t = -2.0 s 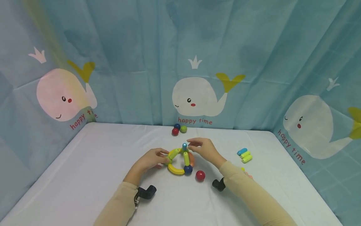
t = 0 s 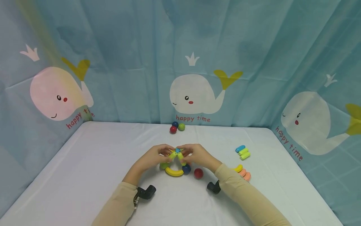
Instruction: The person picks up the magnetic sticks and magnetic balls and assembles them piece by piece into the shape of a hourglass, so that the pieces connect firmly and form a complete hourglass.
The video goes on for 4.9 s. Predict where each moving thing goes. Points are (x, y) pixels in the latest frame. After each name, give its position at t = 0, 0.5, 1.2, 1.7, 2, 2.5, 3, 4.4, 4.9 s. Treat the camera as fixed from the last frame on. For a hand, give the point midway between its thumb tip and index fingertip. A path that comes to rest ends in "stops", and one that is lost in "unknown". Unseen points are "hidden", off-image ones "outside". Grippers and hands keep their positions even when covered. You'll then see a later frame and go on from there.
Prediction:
red magnetic ball: (199, 173) (199, 173) (199, 173) (199, 173) (199, 173) (199, 173) (198, 173) (188, 145) (183, 145)
left hand: (170, 156) (162, 158) (167, 155) (175, 155) (175, 155) (174, 153) (162, 159) (165, 161) (165, 161)
right hand: (174, 156) (187, 161) (184, 158) (177, 155) (177, 155) (179, 155) (196, 170) (184, 144) (179, 145)

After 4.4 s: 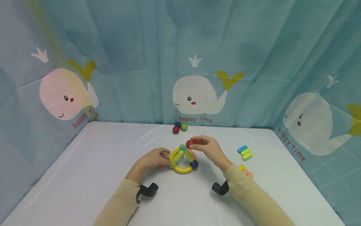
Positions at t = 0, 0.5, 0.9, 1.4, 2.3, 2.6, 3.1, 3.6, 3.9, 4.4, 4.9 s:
right hand: (187, 143) (182, 145) (180, 147) (182, 149) (190, 155) (192, 154) (191, 152) (188, 150) (193, 152) (223, 152) (244, 152)

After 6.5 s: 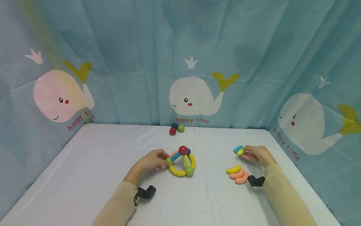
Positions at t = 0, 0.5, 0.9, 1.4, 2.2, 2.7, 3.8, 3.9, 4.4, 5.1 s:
lime green magnetic stick: (241, 152) (205, 141) (192, 141) (190, 141) (190, 142) (190, 142) (190, 143) (190, 144) (191, 143) (184, 142)
lime green magnetic stick: (242, 152) (242, 152) (242, 152) (242, 152) (242, 152) (242, 152) (240, 152) (241, 153) (241, 153) (233, 145)
left hand: (166, 163) (166, 163) (166, 163) (166, 163) (166, 163) (166, 163) (165, 168) (164, 166) (175, 155) (168, 161)
right hand: (241, 151) (204, 140) (190, 139) (188, 140) (209, 135) (241, 143) (243, 151) (242, 152) (242, 152) (232, 144)

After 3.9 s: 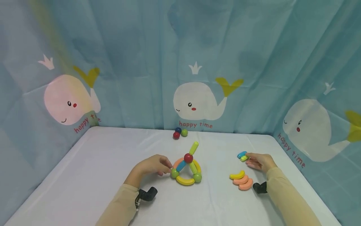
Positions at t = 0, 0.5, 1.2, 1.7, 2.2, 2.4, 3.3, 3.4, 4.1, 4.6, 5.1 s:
lime green magnetic stick: (193, 148) (194, 148) (187, 146) (188, 147) (187, 145) (187, 144) (185, 147) stops
lime green magnetic stick: (245, 158) (245, 159) (236, 150) (206, 150) (197, 150) stops
left hand: (167, 170) (178, 160) (171, 165) (176, 160) (175, 162) (174, 163) (173, 166) (173, 166) (168, 145) (171, 134) (174, 136)
right hand: (246, 157) (246, 157) (235, 149) (205, 148) (196, 148) (195, 147) (193, 153) (195, 157) (196, 155) (192, 153) (189, 153)

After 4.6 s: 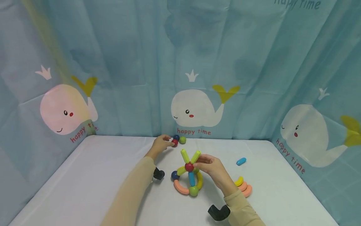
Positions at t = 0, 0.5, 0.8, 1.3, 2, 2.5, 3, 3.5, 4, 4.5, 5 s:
red magnetic ball: (174, 143) (175, 143) (176, 146) (169, 157) (175, 143) (181, 146) stops
left hand: (169, 142) (172, 143) (173, 145) (166, 157) (171, 141) (177, 143) (177, 144) (176, 143) (167, 134) (171, 136) (173, 137)
right hand: (191, 161) (187, 161) (187, 162) (186, 161) (184, 160) stops

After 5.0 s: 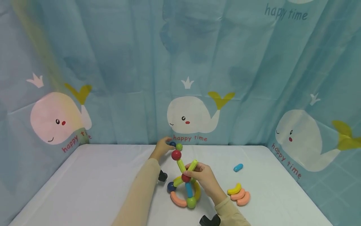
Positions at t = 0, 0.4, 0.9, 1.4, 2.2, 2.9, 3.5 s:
dark blue magnetic ball: (173, 145) (172, 145) (169, 148) (169, 135) (186, 136) (193, 147) (197, 150)
left hand: (169, 144) (170, 146) (166, 147) (166, 134) (182, 135) (191, 145) (195, 149)
right hand: (180, 171) (180, 171) (180, 170) (186, 171) (188, 172) (186, 184) (188, 172)

